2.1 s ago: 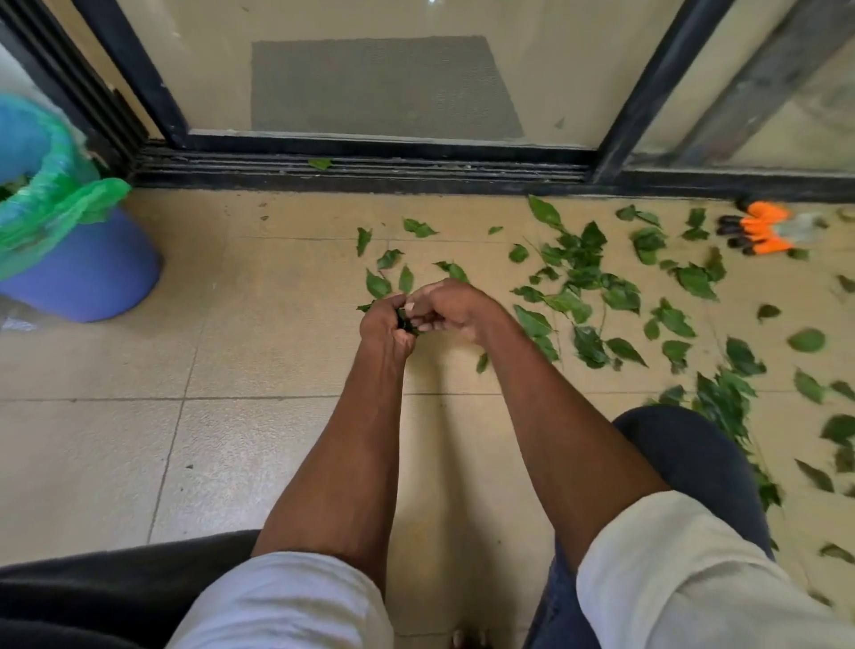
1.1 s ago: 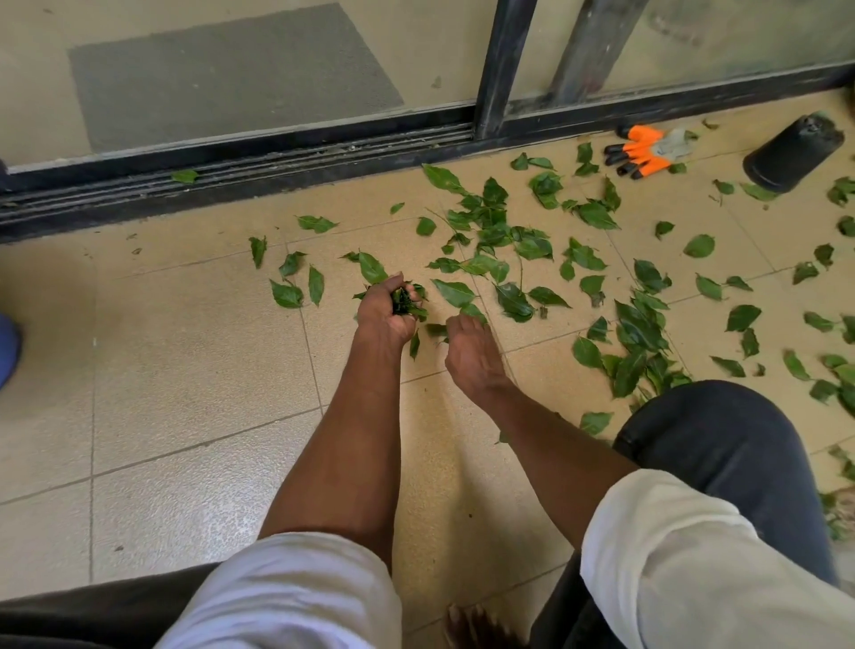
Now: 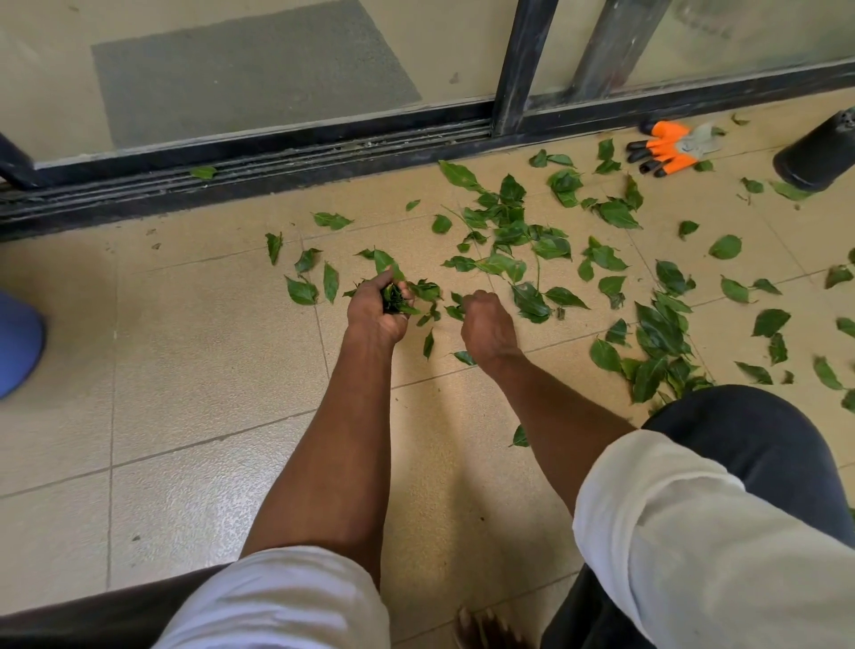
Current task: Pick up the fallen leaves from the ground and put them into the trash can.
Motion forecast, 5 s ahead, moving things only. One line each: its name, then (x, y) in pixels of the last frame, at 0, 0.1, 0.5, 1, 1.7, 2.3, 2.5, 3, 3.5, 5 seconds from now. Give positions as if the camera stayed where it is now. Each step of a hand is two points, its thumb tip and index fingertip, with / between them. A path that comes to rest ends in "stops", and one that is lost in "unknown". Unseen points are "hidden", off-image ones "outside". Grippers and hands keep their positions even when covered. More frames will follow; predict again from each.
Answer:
bunch of crumpled green leaves: (394, 298) (382, 297) (360, 300) (331, 307) (317, 309) (313, 305) (310, 308) (305, 315) (302, 317) (255, 322)
small bunch of green leaves: (457, 308) (461, 305) (406, 320) (374, 314) (372, 294) (380, 306) (376, 313) (364, 288) (364, 315) (290, 294)
left hand: (397, 274)/(397, 276) (384, 273)/(385, 276) (360, 276)/(358, 281) (330, 284)/(330, 286) (315, 283)/(314, 287) (310, 281)/(308, 283) (307, 283)/(306, 285) (303, 289)/(302, 290) (300, 293)/(300, 294) (251, 299)/(246, 304)
right hand: (479, 310)/(469, 301) (477, 307)/(474, 285) (426, 312)/(414, 308) (394, 310)/(373, 288) (393, 289)/(384, 281) (401, 300)/(392, 295) (403, 299)/(391, 304) (384, 290)/(374, 284) (380, 316)/(366, 305) (310, 293)/(303, 283)

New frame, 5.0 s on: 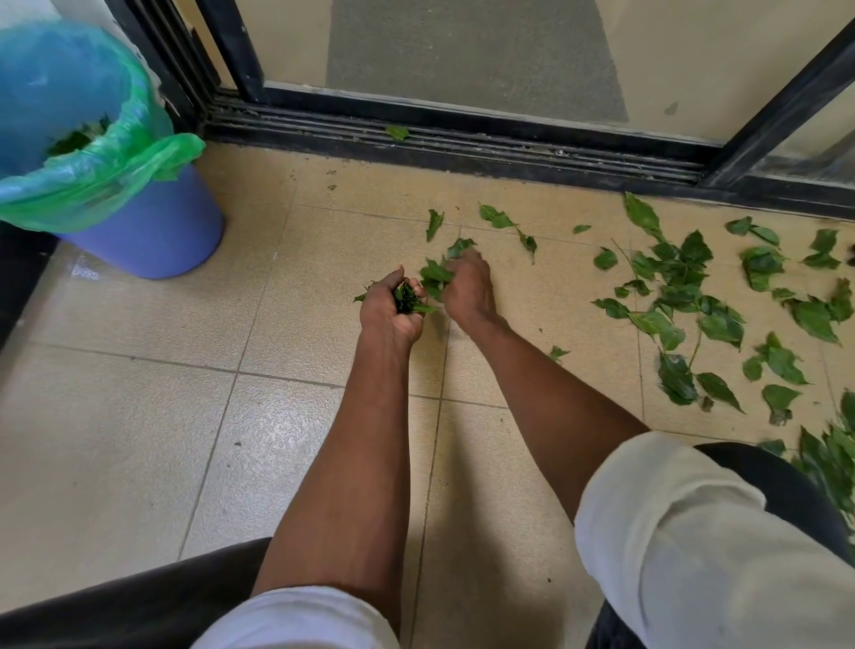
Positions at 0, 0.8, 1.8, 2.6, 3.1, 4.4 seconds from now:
bunch of crumpled green leaves: (406, 296) (381, 282) (383, 292) (386, 310) (317, 233) hidden
small bunch of green leaves: (436, 277) (434, 285) (440, 280) (457, 280) (335, 184) hidden
left hand: (410, 272)/(407, 277) (384, 256)/(380, 261) (386, 268)/(383, 272) (384, 280)/(382, 287) (313, 197)/(293, 192) outside
right hand: (455, 283)/(450, 270) (460, 281)/(450, 282) (442, 287)/(436, 279) (453, 296)/(450, 289) (317, 232)/(291, 209) outside/(63, 15)

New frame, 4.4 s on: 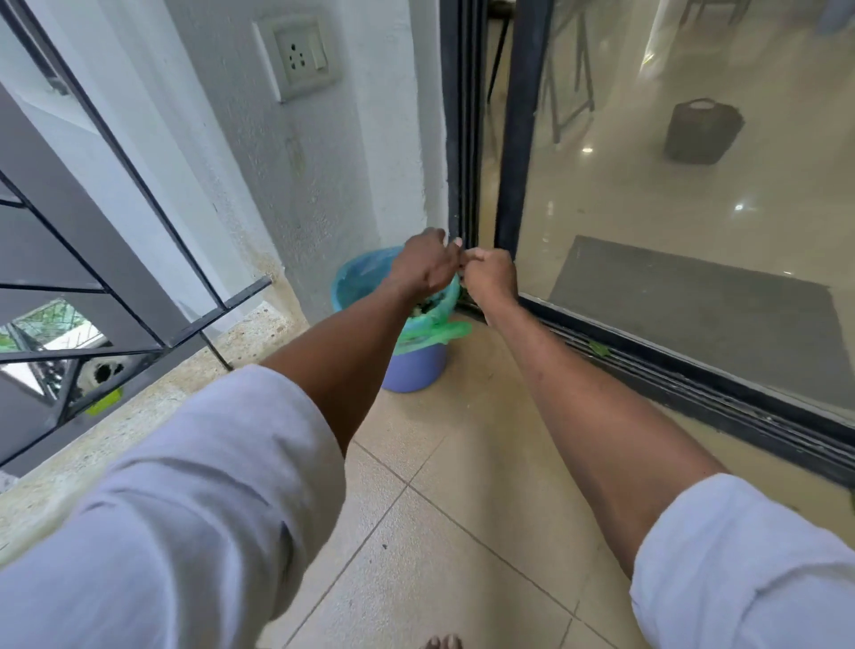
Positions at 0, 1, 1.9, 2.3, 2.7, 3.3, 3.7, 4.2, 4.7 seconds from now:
pointed green leaf: (681, 453) (681, 453) (681, 453) (681, 453) (681, 453) (681, 453) (681, 453) (659, 452) hidden
left hand: (457, 238)/(443, 248) (763, 576)/(763, 597) (732, 566)/(740, 588) (726, 565)/(730, 585) (723, 528)/(727, 552) (654, 450)/(674, 450) (640, 416)/(661, 426) (608, 420)/(632, 419) (603, 329)/(620, 327)
right hand: (463, 262)/(452, 268) outside outside outside/(749, 639) outside/(700, 647) (709, 483)/(700, 468) (717, 500)/(706, 495) (681, 463)/(669, 455) (606, 336)/(606, 327)

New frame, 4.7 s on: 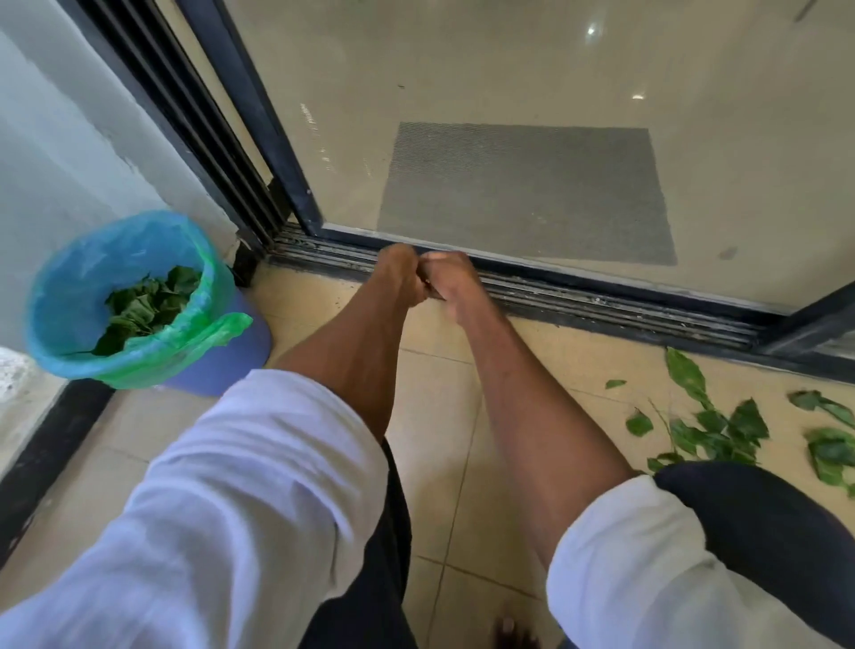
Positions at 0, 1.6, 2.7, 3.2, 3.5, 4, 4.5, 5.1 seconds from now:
left hand: (412, 265)/(427, 260) (311, 258)/(319, 280) (720, 453)/(723, 451) (718, 511)/(738, 528) (785, 543)/(770, 581) outside outside outside
right hand: (414, 275)/(408, 268) (373, 324)/(369, 317) (767, 572)/(752, 574) (720, 611)/(719, 601) (724, 628)/(717, 614) outside outside outside

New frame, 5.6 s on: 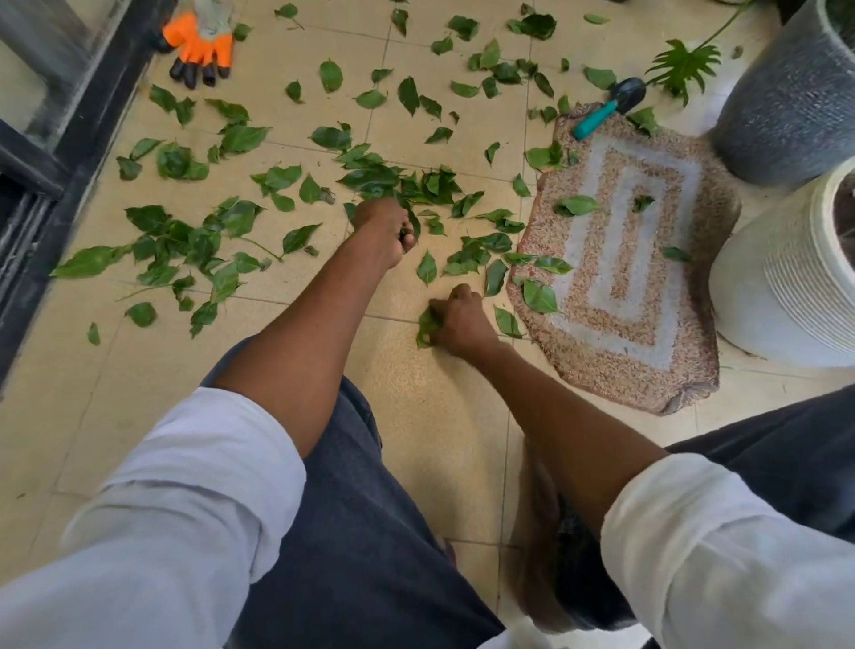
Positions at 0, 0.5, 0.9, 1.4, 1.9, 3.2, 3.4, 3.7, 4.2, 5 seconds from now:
handful of dark green leaves: (407, 225) (427, 224) (476, 223) (516, 225) (508, 224) (501, 215) (496, 213) (498, 210) (493, 204) (454, 187)
loose clump of green leaves: (427, 325) (449, 314) (461, 346) (496, 331) (532, 295) (543, 271) (557, 275) (516, 277) (496, 274) (501, 277)
left hand: (397, 221)/(409, 215) (427, 193)/(440, 210) (482, 192)/(492, 210) (529, 194)/(536, 213) (521, 193)/(527, 213) (504, 207)/(513, 206) (503, 201)/(509, 202) (508, 200)/(512, 199) (501, 194)/(504, 192) (459, 173)/(459, 174)
right hand: (435, 326)/(433, 310) (463, 313)/(456, 307) (476, 345)/(462, 340) (504, 340)/(498, 331) (548, 302)/(543, 302) (552, 285)/(549, 286) (565, 279)/(560, 272) (520, 284)/(519, 283) (503, 289)/(498, 273) (516, 275)/(506, 270)

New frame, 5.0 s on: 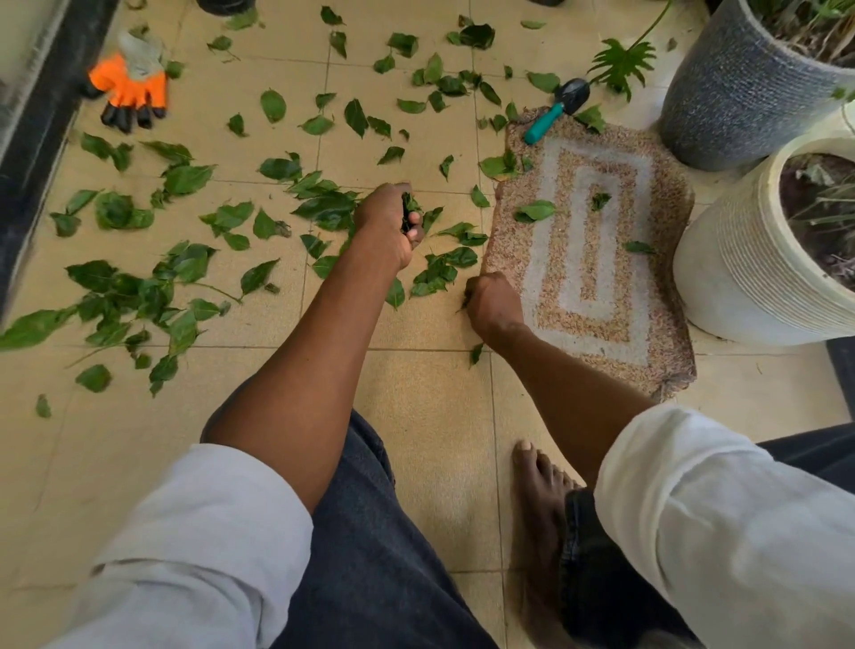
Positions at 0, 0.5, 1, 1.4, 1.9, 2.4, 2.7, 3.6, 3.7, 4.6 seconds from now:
handful of dark green leaves: (407, 211) (383, 207) (363, 210) (368, 208) (382, 205) (375, 206) (364, 208) (412, 218) (416, 221) (455, 257)
loose clump of green leaves: (469, 293) (425, 277) (414, 289) (413, 304) (463, 255) (461, 252) (375, 322) (450, 353) (451, 351) hidden
left hand: (411, 197)/(411, 199) (390, 194)/(385, 194) (369, 193)/(370, 193) (372, 193)/(372, 193) (386, 184)/(387, 189) (377, 185)/(378, 190) (367, 185)/(369, 192) (419, 203)/(419, 206) (424, 205)/(425, 209) (472, 245)/(474, 242)
right hand: (484, 290)/(474, 285) (435, 282)/(434, 275) (431, 284)/(416, 264) (429, 292)/(423, 295) (479, 255)/(477, 258) (448, 262)/(452, 262) (386, 314)/(382, 310) (466, 366)/(452, 355) (472, 357)/(457, 350) (452, 253)/(483, 233)

